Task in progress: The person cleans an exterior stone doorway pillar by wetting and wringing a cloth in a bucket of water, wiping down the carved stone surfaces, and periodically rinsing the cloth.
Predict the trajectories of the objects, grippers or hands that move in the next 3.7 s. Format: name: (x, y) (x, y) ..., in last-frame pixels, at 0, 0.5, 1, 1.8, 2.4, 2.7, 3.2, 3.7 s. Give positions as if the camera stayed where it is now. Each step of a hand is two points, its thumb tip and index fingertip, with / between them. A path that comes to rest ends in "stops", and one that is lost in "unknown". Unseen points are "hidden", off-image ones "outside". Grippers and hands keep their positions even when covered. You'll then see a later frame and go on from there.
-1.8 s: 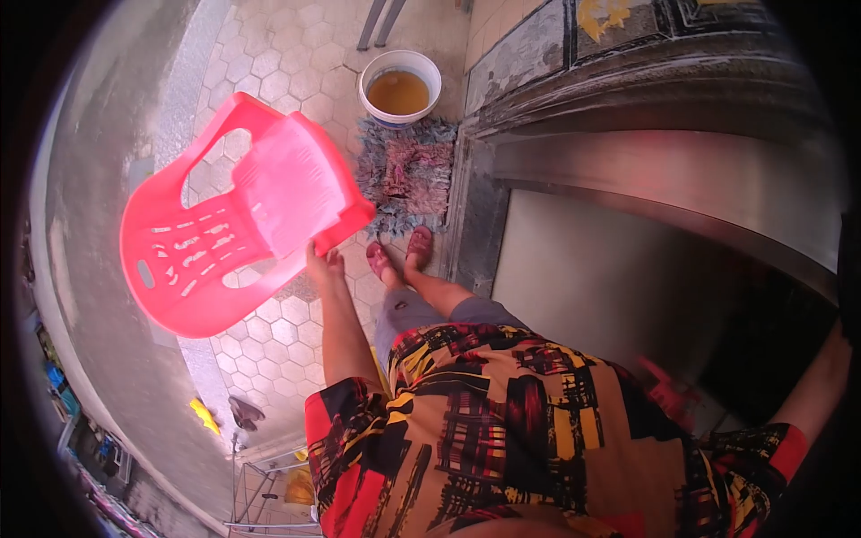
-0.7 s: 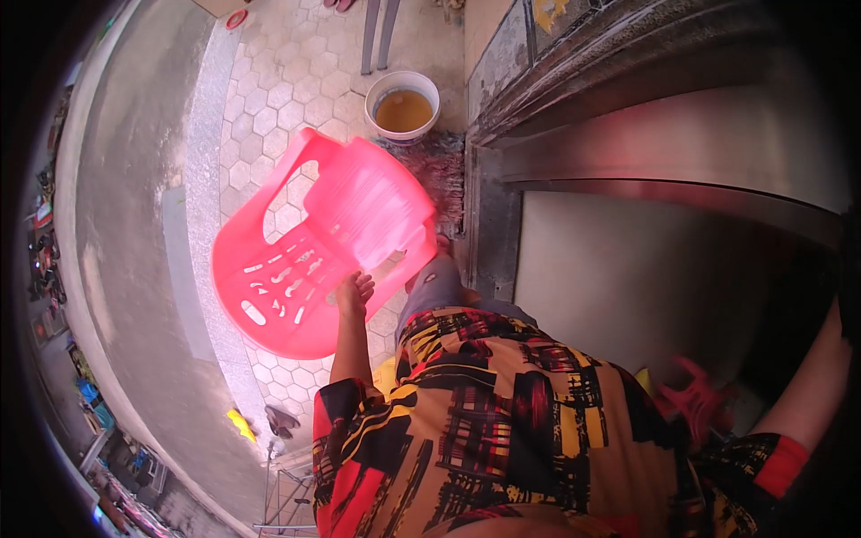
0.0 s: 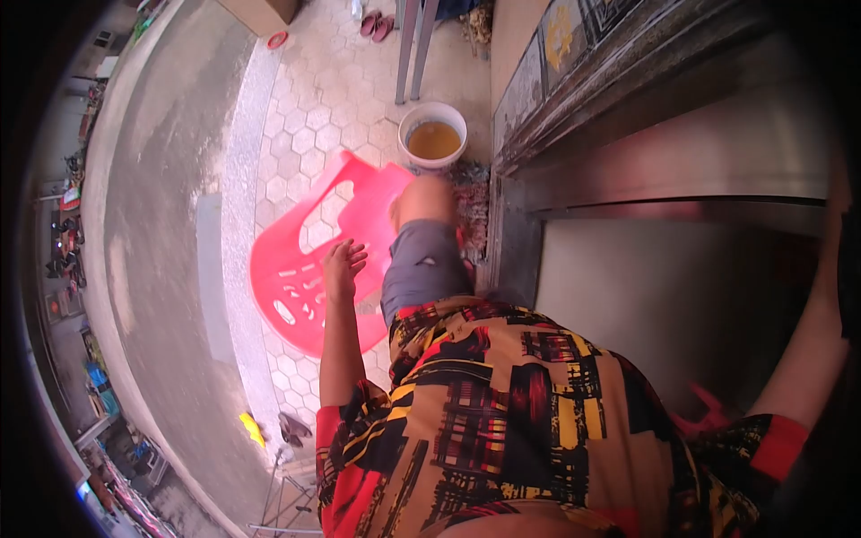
left hand: (345, 242)/(352, 240) (277, 146)/(284, 147) (259, 31)/(267, 39) unknown

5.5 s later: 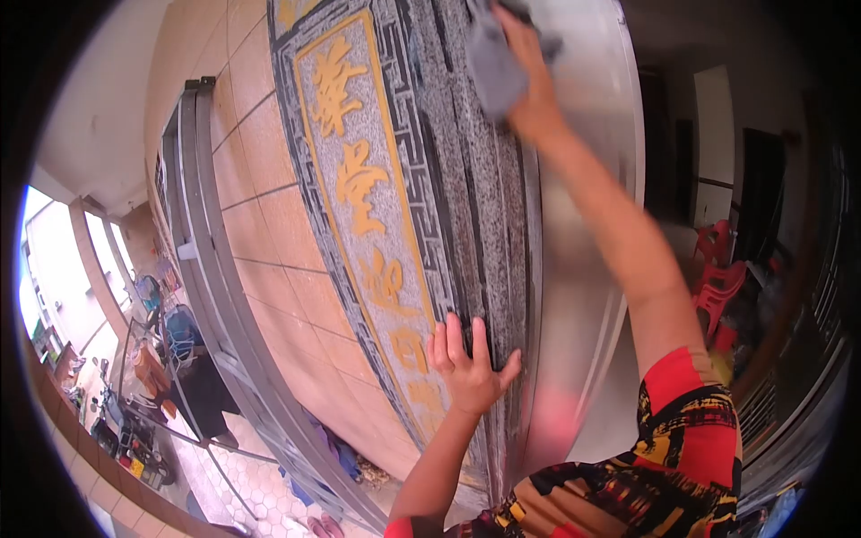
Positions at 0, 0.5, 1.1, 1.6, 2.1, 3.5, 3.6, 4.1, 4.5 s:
grey cleaning cloth: (500, 61) (518, 258) (495, 265) (508, 319) (489, 278) (440, 210) (472, 265) (515, 436) (518, 437)
left hand: (514, 350)/(475, 321) (490, 384)/(463, 353) (476, 417)/(453, 392) (445, 509)/(436, 501) (463, 498)/(454, 492) (444, 518)/(440, 510) (450, 520)/(445, 512) (458, 483)/(443, 461) (497, 434)/(493, 417)
right hand: (477, 56)/(491, 3) (495, 278)/(514, 224) (475, 289)/(465, 250) (503, 359)/(488, 350) (479, 313)/(463, 286) (443, 183)/(433, 143) (459, 281)/(444, 252) (517, 415)/(512, 398) (537, 422)/(531, 394)

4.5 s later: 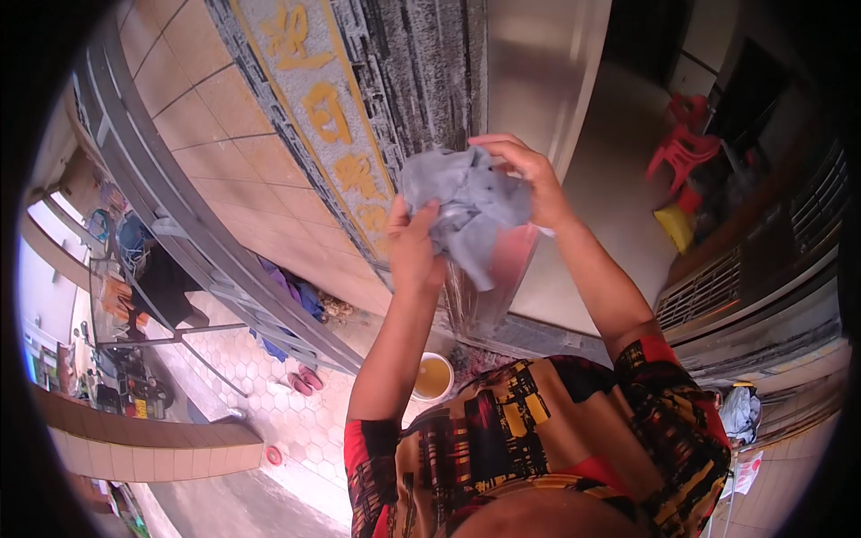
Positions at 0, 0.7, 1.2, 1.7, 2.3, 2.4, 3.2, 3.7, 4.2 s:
grey cleaning cloth: (464, 204) (487, 108) (448, 180) (466, 156) (491, 123) (484, 64) (485, 58) outside hidden
left hand: (437, 203)/(430, 181) (412, 195)/(378, 156) (410, 198)/(399, 141) unknown
right hand: (487, 184)/(476, 143) (496, 135)/(507, 94) (445, 202)/(462, 158) unknown

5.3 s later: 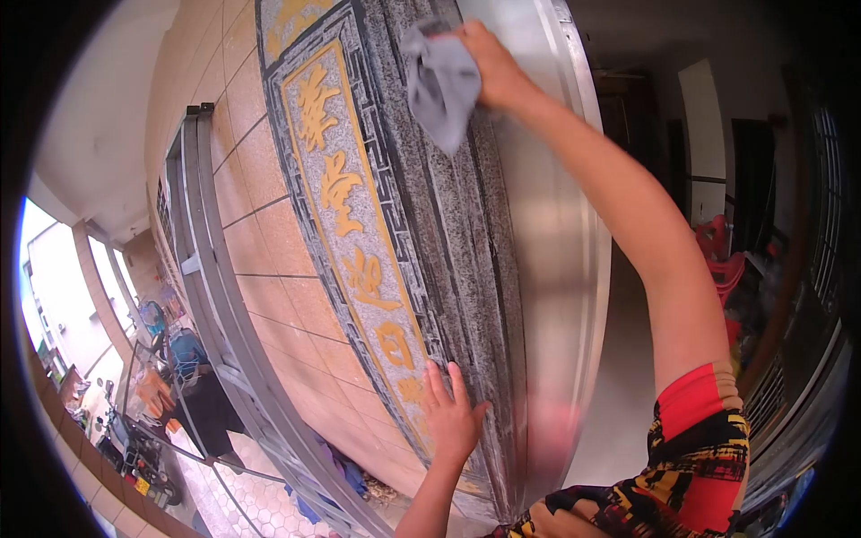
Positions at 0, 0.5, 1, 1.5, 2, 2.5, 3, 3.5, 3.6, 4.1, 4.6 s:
grey cleaning cloth: (441, 85) (438, 71) (428, 59) (375, 92) (494, 401) (464, 345) (490, 451) (487, 460) (486, 462) (488, 463) (507, 480)
right hand: (431, 62)/(426, 37) (432, 51)/(430, 31) (421, 47)/(426, 26) (402, 50)/(405, 19) (495, 408)/(494, 407) (456, 312)/(445, 300) (491, 458)/(483, 456) (493, 460)/(481, 460) (492, 459)/(481, 460) (500, 457)/(477, 462) (497, 471)/(491, 469)

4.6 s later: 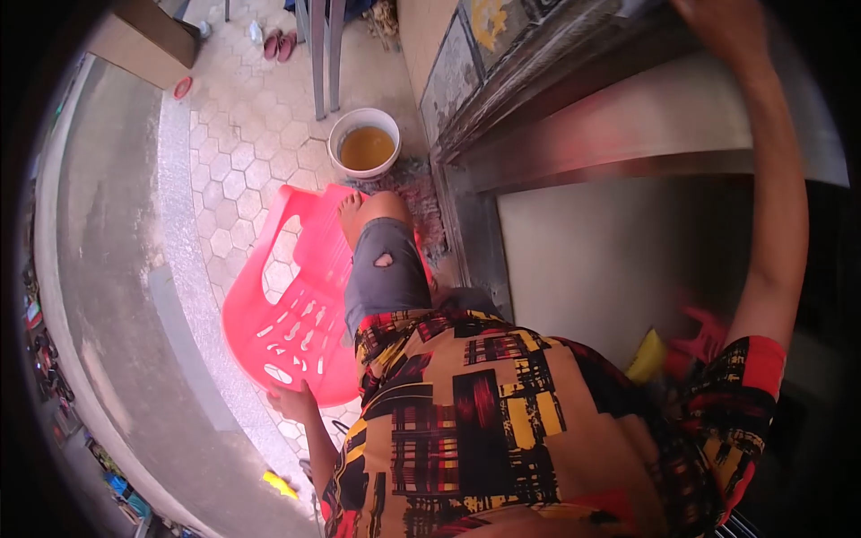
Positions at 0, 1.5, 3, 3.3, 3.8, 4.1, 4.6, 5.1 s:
pink-red plastic armchair: (312, 285) (289, 316) (293, 351) stops
grey cleaning cloth: (640, 7) (607, 232) (555, 293) (550, 296) (543, 280) (543, 268) (531, 231) (545, 222)
left hand: (301, 381)/(266, 377) (253, 406)/(239, 411) (334, 363)/(325, 356) (327, 368)/(321, 362) (342, 375)/(338, 370) (334, 372)/(333, 369) (367, 365)/(361, 359) (359, 358)/(355, 354)
right hand: outside (618, 217)/(611, 216) (567, 275)/(556, 278) (562, 280)/(553, 284) (553, 267)/(538, 267) (557, 258)/(539, 251) (543, 234)/(536, 235) (552, 211)/(549, 213)

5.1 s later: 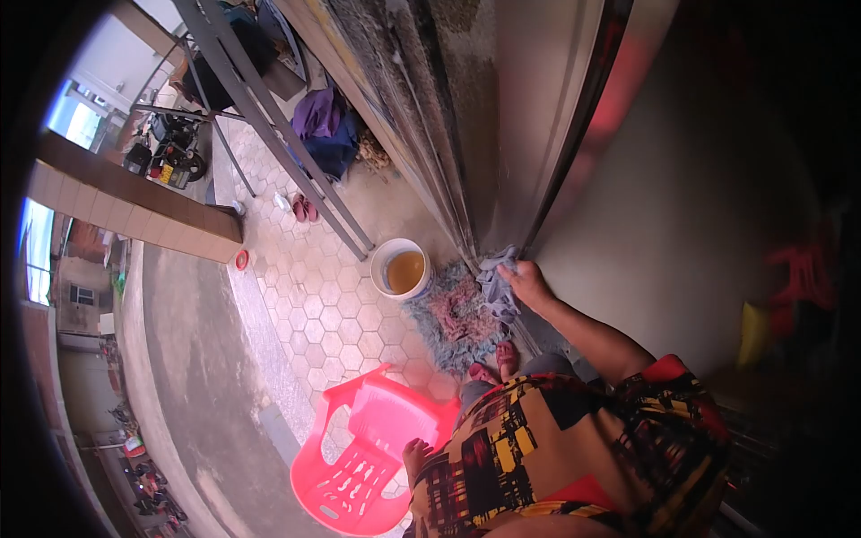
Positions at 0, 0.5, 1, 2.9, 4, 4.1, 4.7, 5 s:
grey cleaning cloth: (499, 282) (428, 63) (428, 132) hidden (431, 206) (433, 211) (433, 216) (408, 179)
left hand: (419, 440)/(419, 439) (420, 419)/(420, 417) (351, 364)/(351, 361) (381, 310)/(383, 294) (375, 314)/(375, 301) (375, 314)/(375, 301) (408, 290)/(408, 288) (415, 291)/(413, 288)
right hand: (498, 271)/(501, 273) (416, 63)/(429, 43) (403, 139)/(418, 125) (413, 165)/(406, 160) (430, 203)/(419, 195) (433, 211)/(420, 202) (435, 226)/(431, 220) (419, 197)/(406, 189)

